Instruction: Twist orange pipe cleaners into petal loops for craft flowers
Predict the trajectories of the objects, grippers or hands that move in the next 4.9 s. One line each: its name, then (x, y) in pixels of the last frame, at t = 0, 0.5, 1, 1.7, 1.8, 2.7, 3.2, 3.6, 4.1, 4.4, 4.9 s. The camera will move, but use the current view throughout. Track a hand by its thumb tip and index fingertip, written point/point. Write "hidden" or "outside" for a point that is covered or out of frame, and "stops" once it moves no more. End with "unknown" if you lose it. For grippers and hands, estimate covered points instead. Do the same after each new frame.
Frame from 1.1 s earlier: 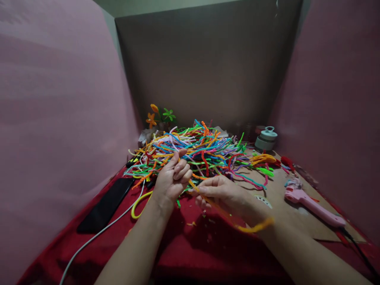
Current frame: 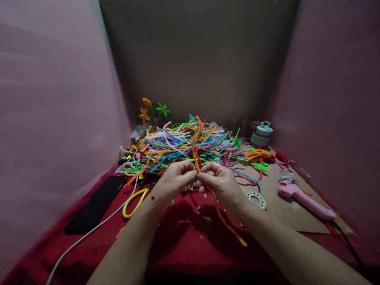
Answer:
orange pipe cleaner: (203, 179) (201, 179) (205, 180) (203, 182) (202, 181) (203, 184) (203, 185) (205, 185) (207, 183) (212, 184) (205, 183)
left hand: (201, 173)/(198, 177) (201, 171)/(198, 176) (197, 168)/(196, 173) (203, 171)/(200, 174) (203, 172)/(200, 175) (203, 174)/(201, 178) (201, 175)/(201, 176) (199, 175)/(201, 175) (194, 162)/(191, 166) (196, 166)/(194, 170) (197, 165)/(199, 160)
right hand: (198, 173)/(203, 173) (197, 175)/(202, 173) (202, 172)/(203, 171) (200, 174)/(202, 174) (201, 173)/(202, 173) (201, 174)/(201, 175) (201, 177)/(200, 173) (203, 176)/(205, 174) (206, 173)/(207, 169) (209, 170)/(209, 165) (204, 181)/(200, 174)

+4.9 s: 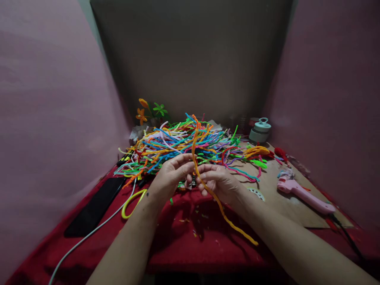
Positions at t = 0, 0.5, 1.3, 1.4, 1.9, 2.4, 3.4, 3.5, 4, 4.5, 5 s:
orange pipe cleaner: (202, 182) (200, 180) (194, 180) (193, 181) (192, 180) (183, 171) (172, 158) (172, 155) (198, 161) (199, 172) (198, 174)
left hand: (194, 164)/(196, 159) (189, 159)/(190, 161) (171, 153)/(174, 160) (170, 153)/(172, 162) (168, 153)/(163, 167) (146, 143)/(158, 144) (163, 146)/(166, 148) (157, 145)/(159, 147) (190, 158)/(192, 158) (193, 160)/(195, 160) (196, 160)/(199, 159)
right hand: (201, 180)/(197, 173) (194, 179)/(191, 184) (193, 186)/(185, 191) (193, 188)/(185, 193) (195, 188)/(189, 193) (196, 180)/(191, 185) (199, 176)/(192, 182) (206, 166)/(195, 172) (208, 160)/(203, 156) (206, 166)/(209, 165) (199, 177)/(202, 176)

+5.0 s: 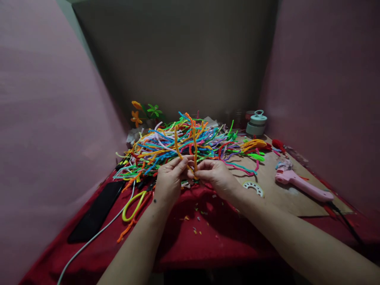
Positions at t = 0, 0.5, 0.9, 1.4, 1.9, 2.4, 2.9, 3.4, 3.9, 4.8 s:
orange pipe cleaner: (194, 173) (192, 167) (187, 164) (188, 164) (186, 165) (186, 160) stops
left hand: (189, 159)/(193, 157) (193, 162)/(196, 162) (187, 159)/(190, 159) (189, 159)/(189, 160) (189, 161)/(187, 165) (195, 168)/(195, 168) (195, 168)/(195, 167) (193, 165)/(189, 169) (192, 164)/(188, 166) (193, 167)/(191, 166)
right hand: (194, 175)/(197, 174) (192, 180)/(194, 182) (194, 175)/(189, 175) (192, 172)/(193, 171) (193, 177)/(190, 180) (193, 175)/(194, 176) (191, 175)/(192, 178) (190, 174)/(193, 178) stops

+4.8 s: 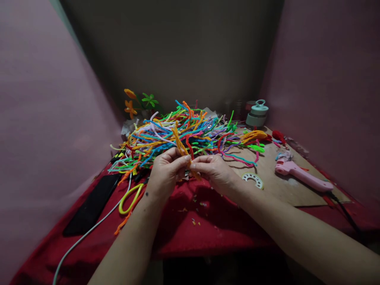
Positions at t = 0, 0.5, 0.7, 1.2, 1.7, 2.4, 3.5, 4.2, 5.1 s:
orange pipe cleaner: (183, 153) (184, 151) (185, 152) (189, 152) (193, 159) (180, 180) (194, 151) (193, 148) (191, 160)
left hand: (191, 158)/(189, 157) (192, 157)/(189, 156) (192, 158)/(189, 155) (193, 158)/(191, 159) (187, 166)/(191, 164) (184, 177)/(173, 183) (196, 158)/(191, 162) (191, 158)/(195, 156) (190, 162)/(191, 166)
right hand: (191, 166)/(192, 172) (191, 166)/(191, 169) (191, 166)/(191, 169) (192, 162)/(195, 164) (193, 167)/(198, 172) (191, 178)/(190, 185) (199, 163)/(196, 169) (195, 157)/(196, 161) (193, 162)/(191, 161)

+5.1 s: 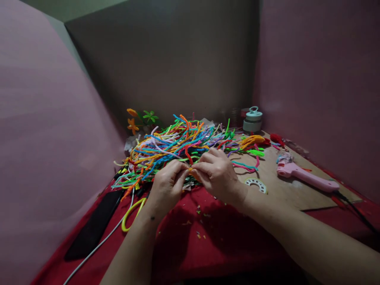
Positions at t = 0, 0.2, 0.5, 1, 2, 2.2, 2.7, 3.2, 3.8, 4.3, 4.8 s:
orange pipe cleaner: (191, 169) (191, 172) (192, 173) (191, 174) (189, 173) (188, 179) (189, 174) (188, 175) (187, 172) stops
left hand: (190, 171)/(191, 176) (189, 171)/(191, 176) (190, 171)/(192, 175) (189, 168)/(189, 172) (187, 164)/(185, 169) (186, 165)/(184, 171) (187, 166)/(187, 171) (187, 166)/(184, 174) (183, 163)/(179, 172) (181, 163)/(175, 173) (182, 163)/(176, 170)
right hand: (193, 171)/(191, 171) (193, 174)/(193, 181) (193, 177)/(195, 184) (190, 179)/(191, 187) (187, 180)/(188, 188) (188, 173)/(187, 189) (189, 178)/(188, 184) (189, 176)/(187, 183) (188, 179)/(184, 186) (189, 176)/(187, 185) (185, 181)/(191, 190)

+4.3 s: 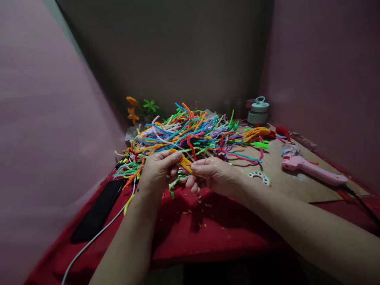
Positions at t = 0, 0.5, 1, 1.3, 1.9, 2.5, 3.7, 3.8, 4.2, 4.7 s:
orange pipe cleaner: (187, 165) (186, 163) (192, 172) (192, 171) (206, 149) (208, 146) (206, 149) (202, 151) (199, 150) (199, 153)
left hand: (182, 153)/(176, 162) (183, 153)/(177, 160) (194, 161)/(191, 166) (198, 162)/(196, 159) (200, 171)/(210, 168) (204, 173)/(213, 170) (205, 173)/(210, 175) (203, 173)/(209, 173) (195, 165)/(199, 162) (194, 164)/(196, 158)
right hand: (190, 166)/(188, 175) (186, 171)/(192, 180) (190, 171)/(190, 173) (190, 172)/(193, 174) (202, 152)/(204, 153) (202, 151)/(202, 150) (200, 158)/(203, 156) (200, 159)/(202, 158) (199, 162)/(195, 160) (197, 163)/(193, 158)

